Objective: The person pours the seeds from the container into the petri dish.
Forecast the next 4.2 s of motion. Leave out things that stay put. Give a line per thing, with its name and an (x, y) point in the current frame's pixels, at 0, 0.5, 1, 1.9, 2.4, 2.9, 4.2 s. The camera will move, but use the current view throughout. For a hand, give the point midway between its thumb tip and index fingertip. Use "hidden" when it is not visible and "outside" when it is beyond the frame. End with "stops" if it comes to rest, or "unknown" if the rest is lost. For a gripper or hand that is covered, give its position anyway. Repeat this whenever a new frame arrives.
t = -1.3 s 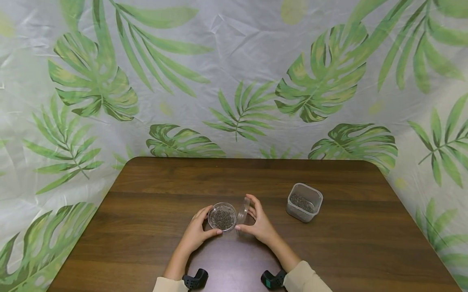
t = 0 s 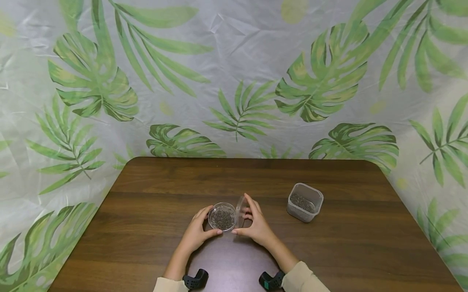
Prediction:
clear round petri dish lid: (239, 213) (237, 212) (232, 213) (225, 214) (223, 215) stops
right hand: (242, 210) (240, 212) (237, 213) (233, 214) (231, 214) stops

